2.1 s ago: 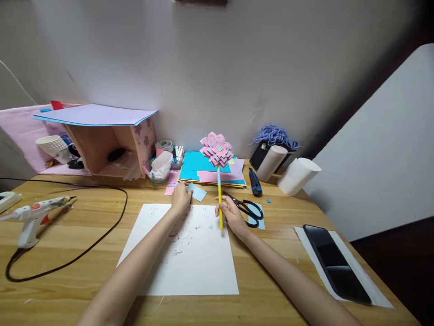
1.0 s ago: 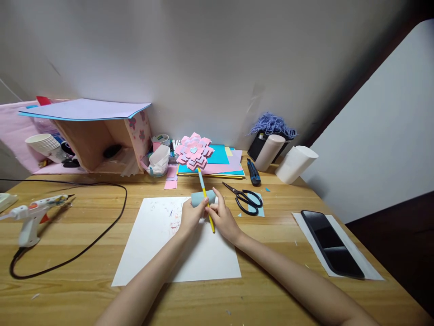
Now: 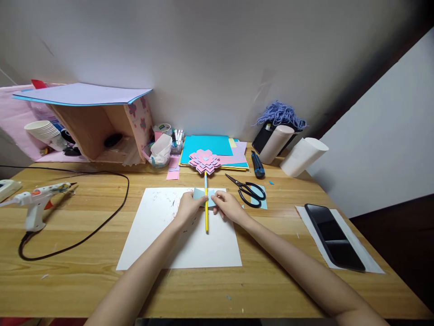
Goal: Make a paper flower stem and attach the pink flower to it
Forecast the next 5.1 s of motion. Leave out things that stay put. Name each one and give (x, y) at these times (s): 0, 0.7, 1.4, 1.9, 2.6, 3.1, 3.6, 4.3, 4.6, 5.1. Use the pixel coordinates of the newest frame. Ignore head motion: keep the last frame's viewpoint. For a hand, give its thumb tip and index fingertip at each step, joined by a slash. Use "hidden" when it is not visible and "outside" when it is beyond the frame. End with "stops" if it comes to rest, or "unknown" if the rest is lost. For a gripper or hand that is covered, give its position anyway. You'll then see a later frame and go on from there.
light blue paper strip: (207, 197) (200, 196) (198, 194) (198, 196) (197, 197) (196, 197) (196, 197) (185, 196) stops
left hand: (210, 196)/(207, 199) (205, 193)/(203, 200) (209, 194)/(204, 196) (204, 193)/(201, 198) (204, 199)/(198, 199) (201, 199)/(194, 201) (197, 199)/(194, 193) (188, 197)/(185, 198) (191, 204)/(185, 204) (193, 202)/(194, 204)
right hand: (211, 196)/(215, 204) (206, 198)/(207, 192) (205, 203)/(204, 194) (205, 205)/(203, 196) (208, 200)/(203, 198) (209, 203)/(202, 200) (206, 198)/(203, 200) (197, 198)/(195, 201) stops

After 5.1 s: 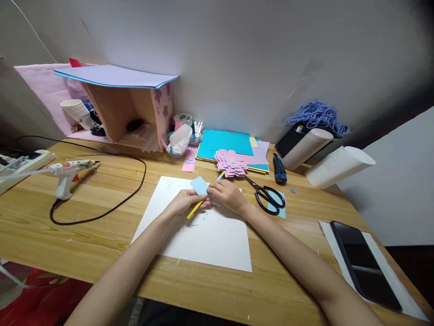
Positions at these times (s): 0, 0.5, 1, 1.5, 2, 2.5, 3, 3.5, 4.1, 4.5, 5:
light blue paper strip: (199, 187) (200, 185) (203, 185) (206, 184) (210, 186) (203, 184) stops
left hand: (208, 196)/(209, 199) (207, 194)/(208, 198) (211, 194)/(209, 196) (211, 193)/(210, 195) (208, 194)/(209, 197) (208, 191)/(204, 197) (207, 191)/(201, 194) (206, 193)/(201, 198) (206, 191)/(200, 196) (206, 194)/(200, 199) (205, 194)/(205, 193)
right hand: (211, 194)/(207, 194) (212, 192)/(208, 192) (211, 191)/(209, 192) (216, 185)/(214, 187) (218, 184)/(213, 187) (214, 189)/(210, 190) stops

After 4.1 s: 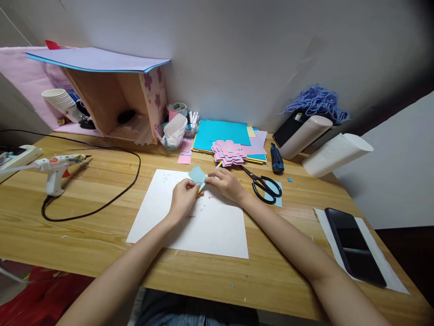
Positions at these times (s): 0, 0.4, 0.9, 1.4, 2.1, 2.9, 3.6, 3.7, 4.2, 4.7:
pink paper flower on yellow stem: (229, 153) (228, 153) (228, 153) (229, 154) (239, 143) (241, 147) (239, 147) (239, 147) (241, 147) (243, 151)
left hand: (203, 183)/(196, 188) (203, 186)/(196, 191) (201, 186)/(201, 185) (206, 184)/(202, 185) (209, 187)/(208, 185) stops
right hand: (209, 181)/(205, 183) (209, 182)/(204, 183) (208, 182)/(205, 182) (208, 183)/(209, 181) (218, 171)/(214, 172) (210, 179)/(212, 173) (209, 181)/(209, 175) stops

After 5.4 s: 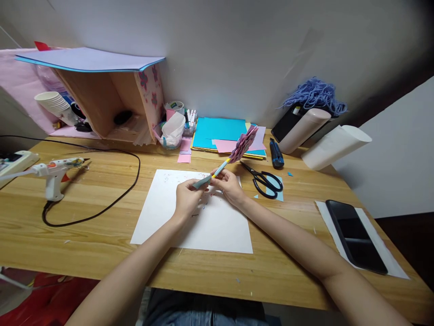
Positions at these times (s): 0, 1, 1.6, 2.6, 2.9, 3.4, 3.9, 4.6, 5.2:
pink paper flower on yellow stem: (242, 146) (242, 146) (241, 140) (240, 139) (235, 137) (212, 129) (217, 116) (221, 117) (234, 115)
light blue paper strip: (202, 182) (205, 182) (204, 183) (213, 189) (213, 194) (208, 186) (205, 182) (209, 185) (209, 184)
left hand: (210, 183)/(208, 185) (212, 185)/(213, 188) (208, 185)/(215, 182) (210, 182)/(210, 183) (213, 188)/(214, 191) (211, 183)/(208, 182) (205, 178)/(206, 175) (208, 181)/(212, 178) (209, 184)/(212, 180)
right hand: (211, 180)/(212, 174) (212, 178)/(214, 174) (212, 176)/(210, 174) (213, 178)/(211, 176) (212, 182)/(209, 179) (208, 176)/(209, 181) (203, 174)/(207, 175) (208, 175)/(211, 173) (206, 178)/(209, 175)

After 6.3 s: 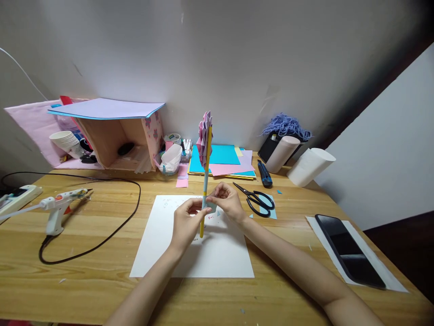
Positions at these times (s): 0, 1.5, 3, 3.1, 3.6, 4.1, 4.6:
left hand: (210, 209)/(208, 204) (207, 207)/(212, 204) (208, 204)/(214, 203) (208, 204)/(215, 201) (211, 206)/(214, 203) (211, 209)/(210, 207) (211, 208)/(216, 208)
right hand: (207, 200)/(217, 196) (205, 203)/(207, 197) (206, 199)/(209, 198) (206, 200)/(209, 193) (206, 199)/(210, 199) stops

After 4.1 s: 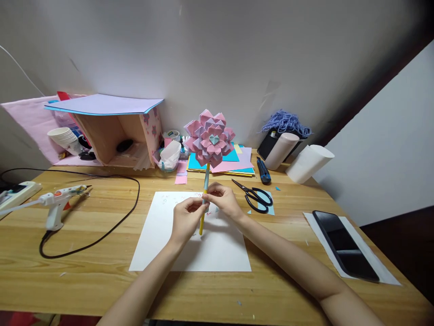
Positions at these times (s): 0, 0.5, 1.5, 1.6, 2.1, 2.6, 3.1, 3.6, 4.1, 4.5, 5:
pink paper flower on yellow stem: (210, 140) (210, 139) (222, 145) (222, 145) (225, 146) (235, 150) (232, 151) (242, 152) (232, 147) (221, 147) (209, 147)
left hand: (209, 205)/(208, 203) (209, 204)/(214, 203) (212, 204)/(214, 208) (209, 202)/(214, 207) (208, 204)/(207, 203) (205, 200)/(203, 197) (203, 198)/(203, 199) (202, 203)/(204, 200) (206, 204)/(205, 196) stops
right hand: (203, 198)/(207, 196) (207, 199)/(208, 197) (206, 198)/(207, 197) (206, 198)/(206, 198) (206, 198)/(202, 195) (205, 192)/(199, 190) (205, 193)/(199, 193) (203, 195)/(197, 194) (205, 193)/(201, 192) (203, 194)/(201, 194) (204, 192)/(199, 196)

